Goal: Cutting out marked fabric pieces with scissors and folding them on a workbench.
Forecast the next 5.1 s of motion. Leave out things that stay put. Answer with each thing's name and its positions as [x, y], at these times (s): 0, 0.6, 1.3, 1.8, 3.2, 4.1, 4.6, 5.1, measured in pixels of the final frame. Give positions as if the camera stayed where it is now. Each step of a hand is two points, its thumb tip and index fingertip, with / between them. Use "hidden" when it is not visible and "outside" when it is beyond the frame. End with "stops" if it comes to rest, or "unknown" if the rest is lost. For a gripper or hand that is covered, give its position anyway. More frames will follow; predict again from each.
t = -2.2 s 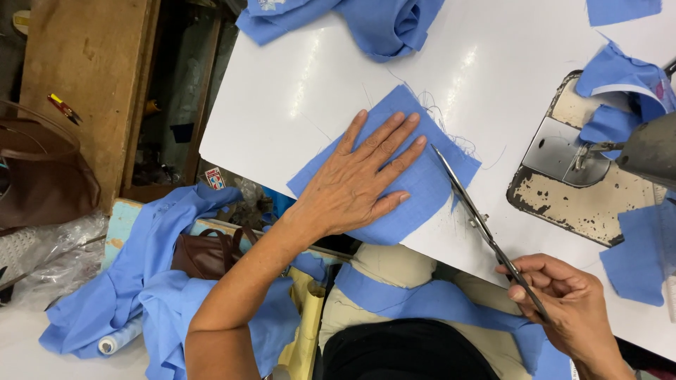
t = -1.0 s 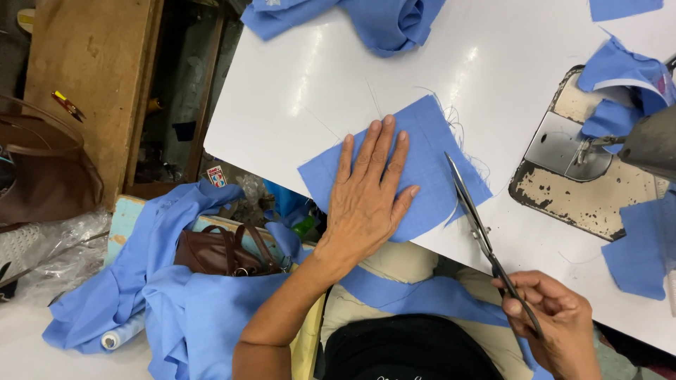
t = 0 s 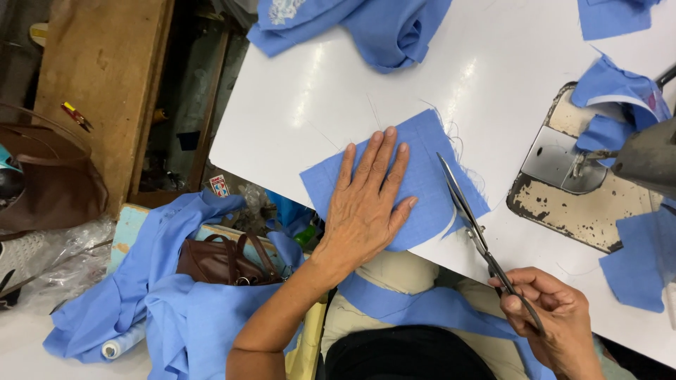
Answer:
black-handled scissors: [476, 234] [472, 222] [471, 213] [471, 211] [476, 240] [478, 232] [481, 234] [486, 234]
blue fabric pocket piece: [391, 183] [386, 184] [383, 183] [381, 182] [379, 192] [376, 188] [370, 182] [366, 175]
left hand: [416, 195]/[408, 145] [415, 195]/[407, 145] [412, 197]/[410, 145] [411, 196]/[411, 146] [407, 188]/[423, 161] [405, 192]/[423, 162] stops
right hand: [504, 297]/[502, 279] [497, 281]/[494, 263] [498, 271]/[498, 250] [500, 267]/[497, 251] [500, 297]/[490, 285] [504, 289]/[501, 272] [511, 295]/[507, 274] [519, 289]/[510, 274]

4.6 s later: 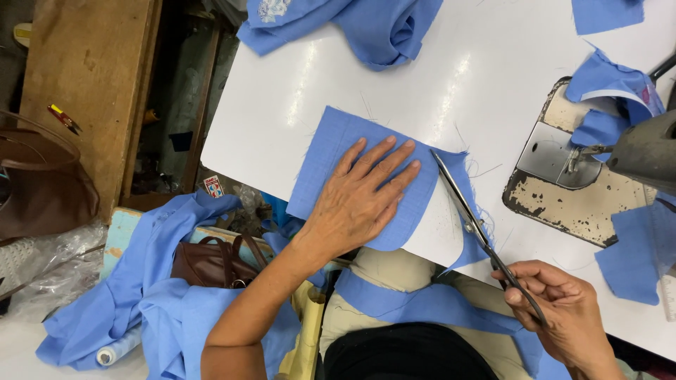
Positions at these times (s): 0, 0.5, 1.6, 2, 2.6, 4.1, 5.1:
black-handled scissors: [477, 231] [483, 231] [481, 219] [476, 226] [476, 219] [471, 207] [458, 192]
blue fabric pocket piece: [365, 182] [362, 175] [361, 172] [358, 171] [359, 169] stops
left hand: [398, 190]/[419, 162] [397, 189]/[419, 162] [395, 190]/[418, 166] [394, 186]/[408, 155] [403, 187]/[401, 151] [398, 186]/[402, 150] [397, 186]/[400, 145]
right hand: [509, 292]/[504, 270] [517, 285]/[508, 270] [508, 275]/[507, 261] [506, 282]/[501, 266] [509, 276]/[503, 258] [505, 262]/[499, 242] [489, 250]/[487, 230]

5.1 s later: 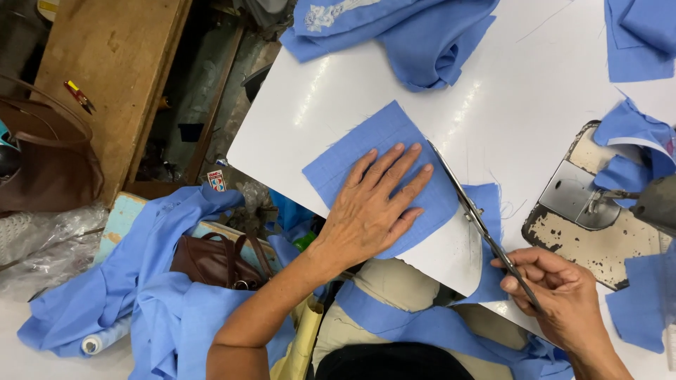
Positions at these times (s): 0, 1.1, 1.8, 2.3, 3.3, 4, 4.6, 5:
black-handled scissors: [475, 218] [468, 209] [522, 225] [602, 326] [675, 295] [652, 332] stops
blue fabric pocket piece: [382, 180] [383, 181] [373, 175] [368, 175] [368, 177] [446, 215] stops
frayed blue fabric offcut: [490, 248] [490, 248] [490, 248] [554, 283] hidden hidden hidden hidden
left hand: [422, 206]/[432, 167] [422, 206]/[429, 163] [412, 206]/[419, 165] [555, 335]/[583, 290] [330, 175]/[327, 160] [409, 188]/[397, 176] [395, 257]/[403, 243] [418, 273]/[421, 274]
right hand: [503, 280]/[501, 260] [492, 263]/[491, 249] [537, 272]/[542, 271] outside/[608, 378] [632, 320]/[666, 328] [399, 295]/[424, 262] [427, 271]/[427, 270] [429, 273]/[434, 274]

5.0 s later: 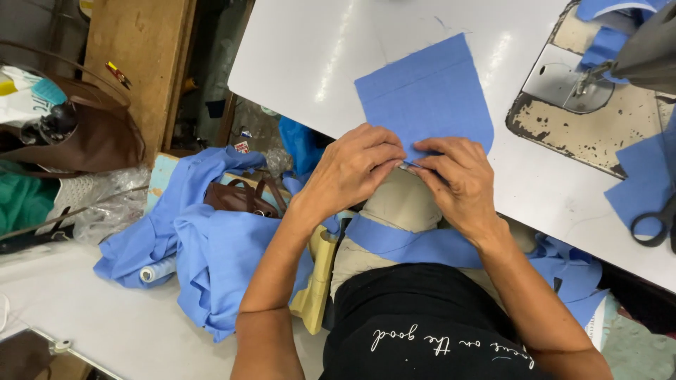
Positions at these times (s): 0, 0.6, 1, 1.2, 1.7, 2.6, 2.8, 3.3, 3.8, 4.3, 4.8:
blue fabric pocket piece: [425, 103] [425, 104] [425, 103] [443, 84] [464, 68] [508, 34] stops
blue fabric pocket piece: hidden hidden hidden [419, 131] [378, 110] [377, 105] [381, 106] [379, 107] [375, 103] [374, 109] [412, 105]
blue fabric pocket piece: hidden hidden hidden hidden hidden hidden hidden hidden [416, 87] [399, 108] [364, 90]
left hand: [399, 160]/[401, 159] [401, 154]/[400, 157] [409, 139]/[419, 133] [400, 120]/[395, 108] [349, 83]/[314, 69] [426, 119]/[406, 113] [403, 121]/[421, 135] [407, 124]/[410, 119] [390, 117]/[396, 112] [368, 107]/[376, 99] [403, 108]/[412, 88]
right hand: [413, 165]/[418, 165] [402, 174]/[420, 164] [415, 156]/[422, 155] [479, 92]/[490, 92] outside [444, 58]/[435, 50] [462, 56]/[451, 53] [429, 113]/[424, 116] [425, 115]/[420, 113] [425, 115]/[431, 112] [408, 99]/[410, 92]

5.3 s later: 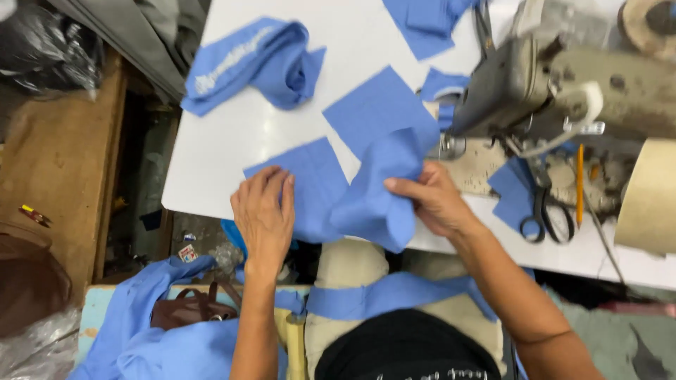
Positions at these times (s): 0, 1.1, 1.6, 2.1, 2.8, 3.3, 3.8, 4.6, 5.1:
blue fabric pocket piece: [380, 114] [380, 114] [380, 114] [380, 114] [389, 156] [396, 186] [414, 178] [418, 217] [425, 216]
blue fabric pocket piece: [382, 192] outside outside outside hidden hidden hidden hidden hidden
blue fabric pocket piece: [303, 190] [308, 180] [297, 188] [297, 188] [327, 194] [294, 173] stops
left hand: [292, 177]/[287, 177] [299, 159]/[284, 148] [285, 163]/[280, 150] [290, 170]/[283, 155] [313, 161]/[300, 148] [345, 153]/[353, 148] [386, 155]/[385, 160] [393, 193]/[387, 189] [396, 213]/[389, 197]
right hand: [388, 182]/[388, 173] outside unknown

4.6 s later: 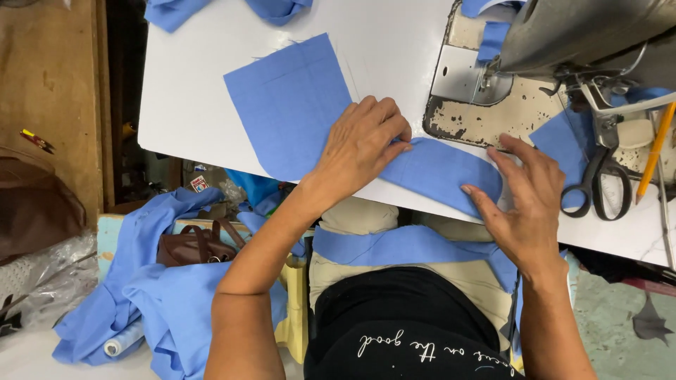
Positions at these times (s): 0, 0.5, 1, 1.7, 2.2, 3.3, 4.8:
blue fabric pocket piece: [438, 174] [447, 176] [439, 191] [433, 176] [427, 177] [418, 190] [411, 146]
left hand: [410, 144]/[402, 139] [409, 175]/[402, 153] [417, 183]/[416, 155] [433, 198]/[422, 134] [424, 159]/[427, 129] [432, 162]/[433, 160] [421, 163]/[431, 180]
right hand: [463, 186]/[488, 153] [457, 179]/[470, 175] [435, 200]/[445, 164] [436, 167]/[445, 164] [450, 190]/[479, 160] [452, 152]/[461, 147] [472, 166]/[473, 158]

